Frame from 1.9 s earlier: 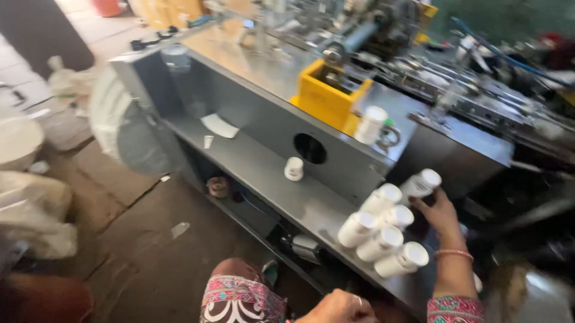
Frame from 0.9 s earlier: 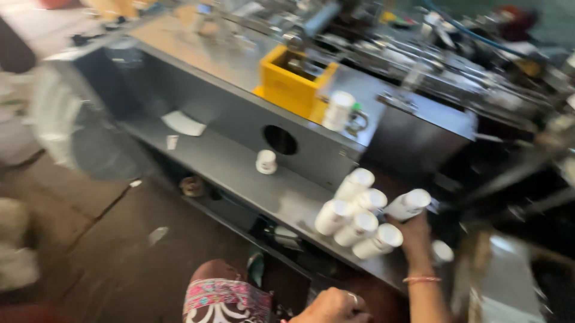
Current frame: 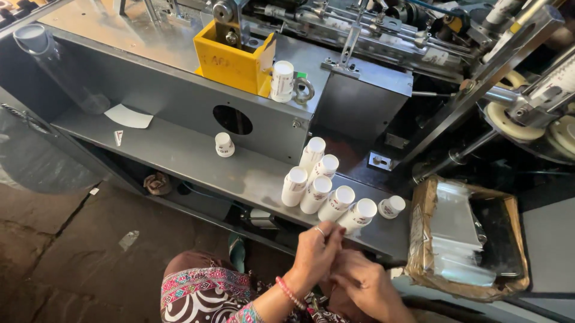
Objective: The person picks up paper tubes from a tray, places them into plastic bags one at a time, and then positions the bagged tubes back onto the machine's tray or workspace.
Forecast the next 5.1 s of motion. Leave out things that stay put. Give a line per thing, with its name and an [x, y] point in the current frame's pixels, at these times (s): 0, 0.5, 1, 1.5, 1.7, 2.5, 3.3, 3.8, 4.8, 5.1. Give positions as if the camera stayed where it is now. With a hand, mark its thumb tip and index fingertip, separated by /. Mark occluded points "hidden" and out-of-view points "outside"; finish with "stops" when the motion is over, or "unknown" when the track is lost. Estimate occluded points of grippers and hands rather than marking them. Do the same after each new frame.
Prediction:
stack of white paper cups: [358, 216] [358, 216] [358, 216] [358, 216] [358, 216] [357, 285] outside hidden hidden hidden
clear plastic bag: hidden [339, 281] [357, 287] [354, 301] [395, 261] [357, 281] outside hidden hidden hidden
clear plastic bag: hidden hidden hidden hidden hidden hidden hidden hidden outside [411, 285]
left hand: [341, 230]/[340, 232] [328, 248]/[319, 255] [333, 255]/[344, 254] [356, 290]/[346, 289] [359, 240]/[362, 243] [353, 238]/[353, 233] [361, 269]/[363, 269] [346, 258]/[346, 261] [453, 259]/[455, 260] [409, 238]/[414, 261]
right hand: [332, 286]/[334, 273] [360, 286]/[361, 292] [365, 273]/[361, 280] [352, 259]/[352, 261] [388, 226]/[389, 226] [364, 257]/[366, 256] outside [445, 238]/[447, 232] outside [442, 293]/[444, 290]

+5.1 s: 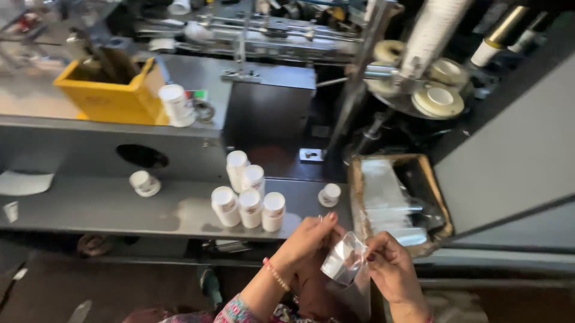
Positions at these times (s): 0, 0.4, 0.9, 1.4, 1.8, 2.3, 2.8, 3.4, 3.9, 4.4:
stack of white paper cups: [273, 211] [273, 211] [273, 211] [273, 211] [273, 211] [283, 214] [290, 215] [296, 240] [314, 269] hidden
clear plastic bag: [345, 260] [305, 258] [299, 290] [297, 288] [295, 255] [293, 222] [295, 218] [295, 237] [313, 270] hidden
left hand: [332, 217]/[343, 237] [279, 240]/[282, 240] [289, 257]/[289, 261] [276, 251]/[284, 245] [301, 270]/[296, 267] [262, 231]/[266, 235] [264, 233]/[267, 238] [272, 246]/[274, 243] [296, 298]/[299, 284] [290, 278]/[288, 275]
right hand: [372, 256]/[373, 253] [324, 261]/[325, 260] [325, 275]/[324, 275] [310, 249]/[307, 255] [302, 242]/[301, 243] [301, 191]/[299, 190] [306, 198]/[304, 198] [321, 195]/[316, 194] [316, 263]/[312, 258] [361, 277]/[353, 263]

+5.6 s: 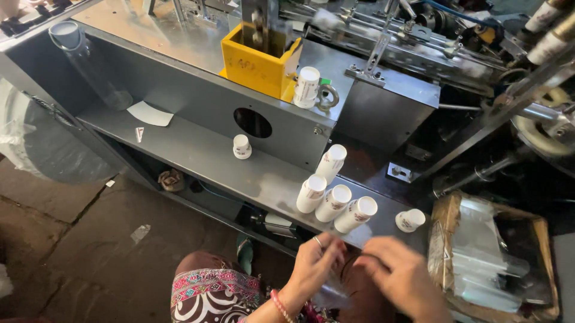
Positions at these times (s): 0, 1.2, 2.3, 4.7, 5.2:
stack of white paper cups: [356, 214] [356, 214] [350, 262] hidden hidden
clear plastic bag: [334, 283] [367, 300] [351, 270] hidden hidden
left hand: [343, 249]/[345, 254] [346, 257]/[348, 263] [338, 239]/[339, 238] outside [196, 189]/[198, 187]
right hand: [358, 260]/[366, 246] [375, 264]/[372, 269] [361, 229]/[363, 226] unknown

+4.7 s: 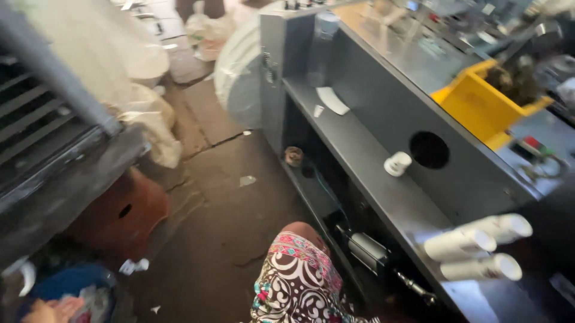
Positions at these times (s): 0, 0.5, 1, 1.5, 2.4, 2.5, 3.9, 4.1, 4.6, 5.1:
stack of white paper cups: [499, 229] [499, 229] [499, 229] [499, 229] [497, 215] [495, 215] [475, 278] [487, 275] stops
white printed paper cup: [397, 163] [397, 163] [383, 168] outside hidden hidden hidden hidden hidden hidden
left hand: [84, 274]/[110, 269] [334, 169]/[334, 169] [382, 178]/[375, 166] outside/[500, 308] [432, 297]/[435, 294] [429, 294]/[432, 291] [450, 292]/[453, 292] [485, 312]/[487, 316] outside [490, 311]/[493, 316]

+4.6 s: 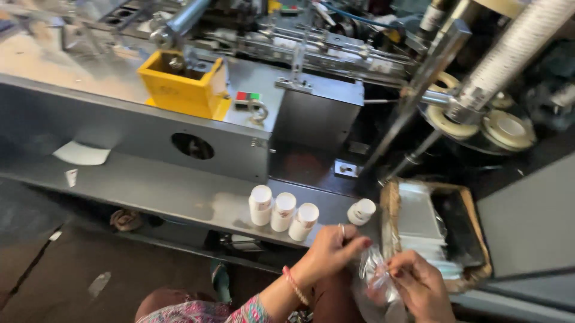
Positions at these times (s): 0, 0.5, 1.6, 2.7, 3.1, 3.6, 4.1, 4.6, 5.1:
stack of white paper cups: [303, 222] [303, 222] [312, 239] hidden hidden hidden hidden hidden hidden
clear plastic bag: [377, 283] [341, 275] [328, 229] hidden hidden hidden hidden hidden hidden
long stack of white paper cups: hidden hidden hidden outside outside outside outside [342, 242] [355, 216]
left hand: [367, 246]/[361, 246] [318, 251]/[322, 252] [293, 243]/[294, 242] [334, 270]/[335, 268] [336, 235]/[332, 235] [338, 238]/[336, 238] [335, 235]/[333, 235] [271, 199]/[305, 193] [306, 258]/[297, 239]
right hand: [395, 270]/[394, 269] [351, 256]/[348, 257] [321, 231]/[317, 226] [407, 296]/[406, 292] [530, 197]/[515, 198] outside outside [374, 281]/[376, 257] [398, 223]/[394, 191]

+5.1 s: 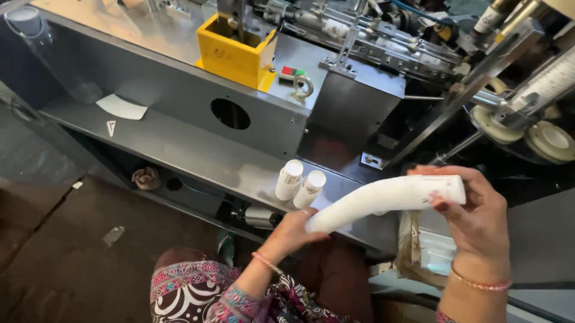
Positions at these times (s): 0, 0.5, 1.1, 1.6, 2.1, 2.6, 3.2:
long stack of white paper cups: [386, 196] [359, 198] [352, 187] [355, 183] [336, 214] [330, 201] [343, 191]
left hand: [327, 232]/[319, 214] [327, 227]/[318, 207] [309, 214]/[313, 204] [318, 214]/[326, 201] [308, 220]/[312, 210] [305, 220]/[310, 205] [309, 226]/[318, 210]
right hand: [436, 202]/[435, 173] [340, 216]/[346, 190] [335, 203]/[343, 180] [336, 196]/[340, 176] [329, 229]/[330, 210] [337, 220]/[335, 207] [345, 201]/[346, 180]

